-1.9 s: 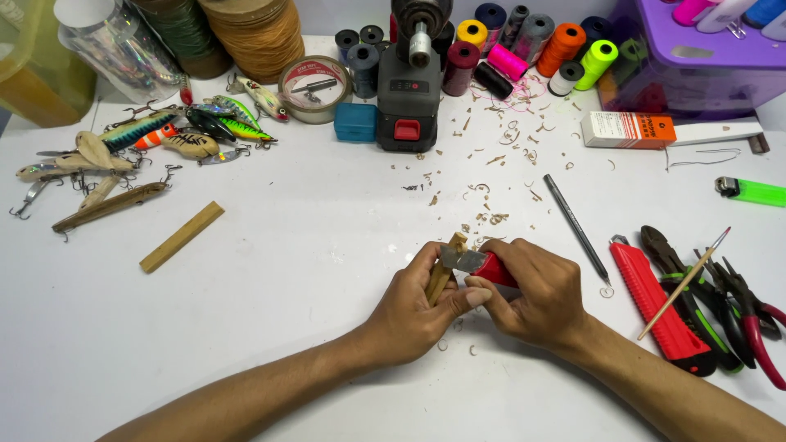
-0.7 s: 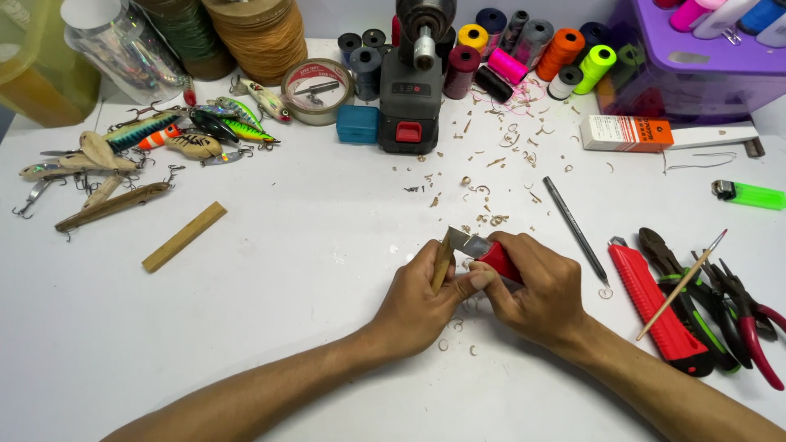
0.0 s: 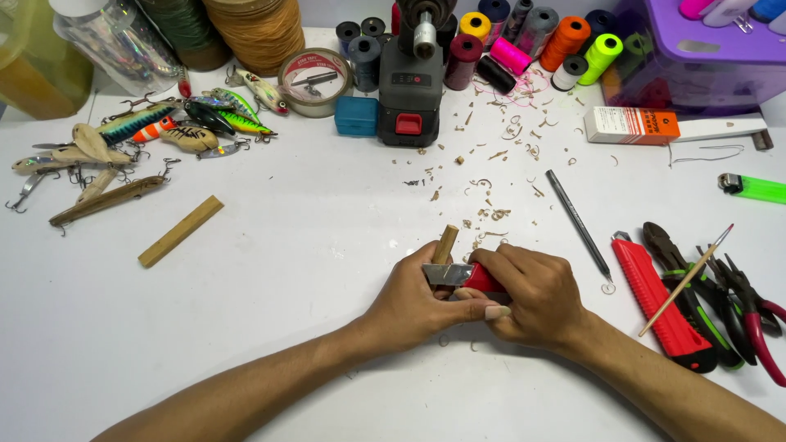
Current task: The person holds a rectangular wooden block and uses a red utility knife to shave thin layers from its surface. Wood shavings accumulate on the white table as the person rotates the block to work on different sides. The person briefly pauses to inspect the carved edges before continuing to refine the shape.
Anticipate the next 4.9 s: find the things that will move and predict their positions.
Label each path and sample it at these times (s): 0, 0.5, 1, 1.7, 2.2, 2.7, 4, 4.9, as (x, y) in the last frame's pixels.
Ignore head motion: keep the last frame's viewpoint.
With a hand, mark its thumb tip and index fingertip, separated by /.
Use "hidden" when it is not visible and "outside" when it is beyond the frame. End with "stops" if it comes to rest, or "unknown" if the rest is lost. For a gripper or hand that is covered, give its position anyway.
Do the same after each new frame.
left hand: (493, 312)/(457, 285) (494, 299)/(460, 284) (493, 292)/(464, 288) (501, 296)/(471, 279) (481, 304)/(458, 290) (477, 287)/(459, 288) (492, 293)/(457, 277) (467, 292)/(463, 267)

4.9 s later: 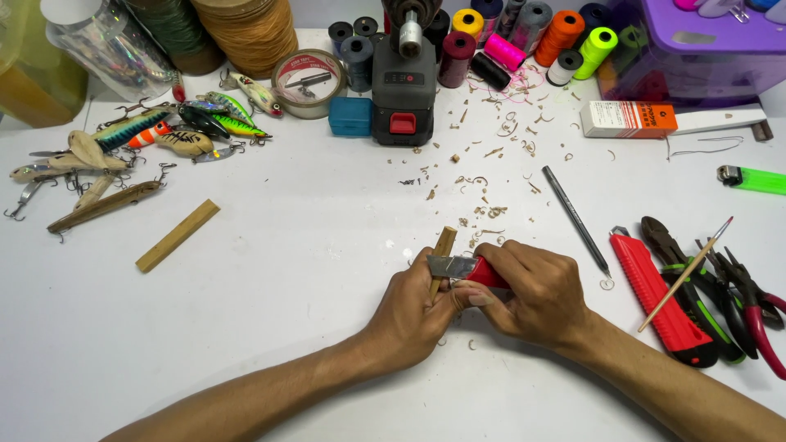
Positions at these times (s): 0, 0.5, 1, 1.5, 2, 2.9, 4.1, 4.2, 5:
rectangular wooden block: (438, 263) (441, 260) (437, 270) (437, 271) (437, 267) (440, 257) (429, 277) (431, 279) (439, 279)
red utility knife with exposed blade: (488, 273) (488, 270) (489, 269) (490, 268) (491, 264) (531, 246) (530, 307) (517, 307) (487, 301)
left hand: (464, 290)/(460, 265) (477, 287)/(465, 288) (473, 279)/(453, 288) (478, 277)/(443, 293) (482, 273)/(438, 294) (461, 260)/(445, 281) (448, 293)/(435, 298) (485, 338)/(437, 303) (488, 342)/(462, 307)
right hand: (464, 291)/(482, 253) (464, 290)/(482, 254) (468, 284)/(483, 255) (469, 273)/(483, 257) (473, 264)/(482, 252) (508, 254)/(518, 235) (507, 315)/(518, 296) (492, 314)/(508, 295) (458, 313)/(480, 283)

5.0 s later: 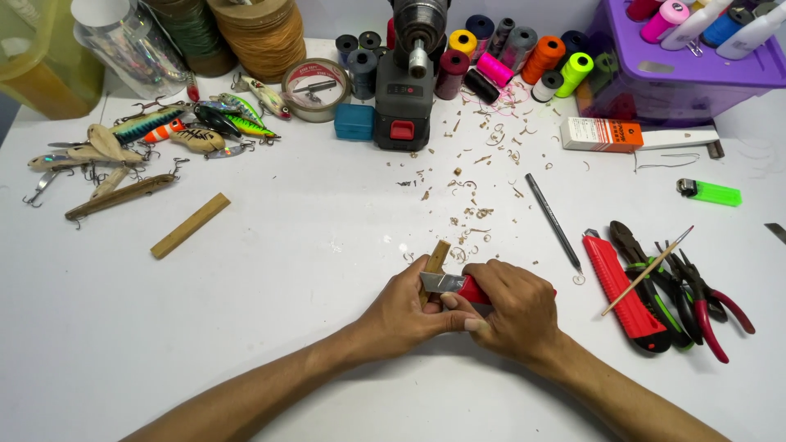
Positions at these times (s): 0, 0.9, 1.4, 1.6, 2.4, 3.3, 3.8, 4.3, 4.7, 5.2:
red utility knife with exposed blade: (474, 290) (474, 277) (471, 279) (469, 276) (478, 275) (490, 296) (480, 305) stops
left hand: (474, 323)/(452, 294) (474, 303)/(438, 297) (465, 298)/(452, 284) (466, 297)/(451, 289) (469, 290)/(421, 303) (501, 329)/(459, 310) (485, 349)/(453, 312) (482, 339)/(449, 311) (482, 333)/(447, 312) (480, 322)/(444, 311)
right hand: (448, 299)/(468, 274) (452, 277)/(473, 272) (450, 282)/(468, 274) (442, 277)/(466, 270) (453, 274)/(480, 276) (460, 302)/(484, 282) (457, 314)/(475, 288) (455, 318)/(475, 291) (459, 314)/(483, 290) (457, 308)/(481, 286)

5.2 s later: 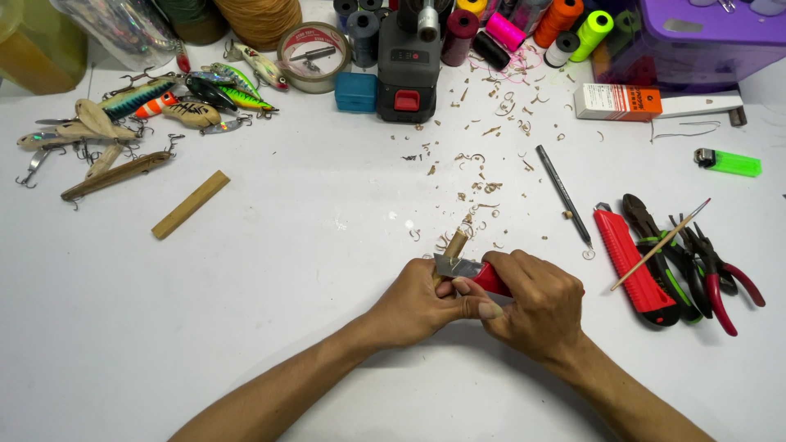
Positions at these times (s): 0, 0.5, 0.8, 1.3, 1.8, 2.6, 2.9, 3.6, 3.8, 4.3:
left hand: (487, 300)/(450, 289) (489, 291)/(449, 288) (469, 262)/(468, 264) (468, 261)/(471, 273) (464, 267)/(467, 279) (476, 281)/(460, 278) (478, 281)/(459, 284) (476, 275)/(448, 290) stops
right hand: (463, 286)/(488, 263) (465, 273)/(489, 255) (467, 268)/(488, 251) (467, 271)/(485, 251) (468, 272)/(486, 252) (467, 278)/(485, 254) (468, 275)/(486, 253) (470, 269)/(490, 251) stops

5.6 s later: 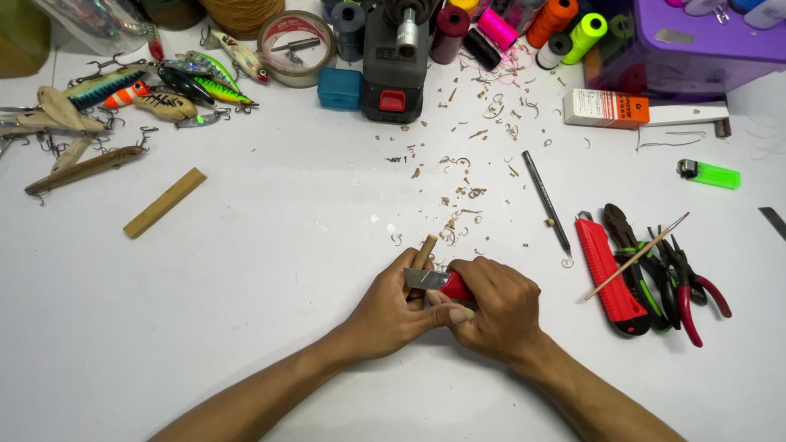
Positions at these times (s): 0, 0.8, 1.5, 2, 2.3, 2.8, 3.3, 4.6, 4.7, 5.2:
red utility knife with exposed blade: (458, 286) (462, 288) (469, 279) (471, 273) (484, 264) (466, 288) (467, 286) (466, 287) (468, 286) (473, 280)
left hand: (462, 312)/(435, 284) (459, 312)/(439, 286) (459, 289)/(425, 299) (459, 277)/(421, 297) (462, 280)/(425, 297) (479, 335)/(437, 293) (475, 316)/(444, 286) (471, 335)/(448, 296) (477, 328)/(450, 299) (458, 299)/(419, 303)
right hand: (443, 314)/(450, 272) (438, 303)/(457, 275) (443, 280)/(464, 264) (450, 272)/(463, 258) (464, 259)/(478, 251) (441, 297)/(461, 274) (444, 293)/(464, 271) (440, 301)/(462, 274) (441, 296)/(465, 272) (444, 288)/(469, 266)

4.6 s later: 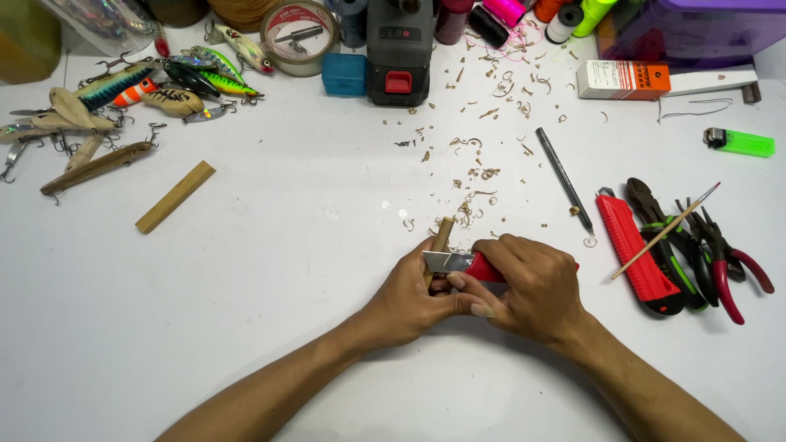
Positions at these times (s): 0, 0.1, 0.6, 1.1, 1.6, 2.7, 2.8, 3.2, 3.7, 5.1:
red utility knife with exposed blade: (484, 266) (486, 266) (491, 259) (499, 252) (485, 267) (509, 246) (501, 254) (489, 262) (482, 269) (497, 249)
left hand: (493, 312)/(466, 273) (498, 305)/(468, 278) (476, 279)/(435, 286) (482, 283)/(440, 276) (497, 288)/(465, 267) (447, 257)/(448, 268) (453, 258)/(455, 263) (454, 291)/(457, 264) (488, 309)/(453, 282) (473, 265)/(432, 287)
right hand: (457, 281)/(479, 254) (458, 276)/(482, 251) (461, 268)/(486, 245) (468, 254)/(490, 236) (457, 287)/(478, 253) (477, 246)/(498, 231) (466, 256)/(489, 238) (459, 271)/(480, 250) (454, 279)/(473, 255) (468, 247)/(492, 235)

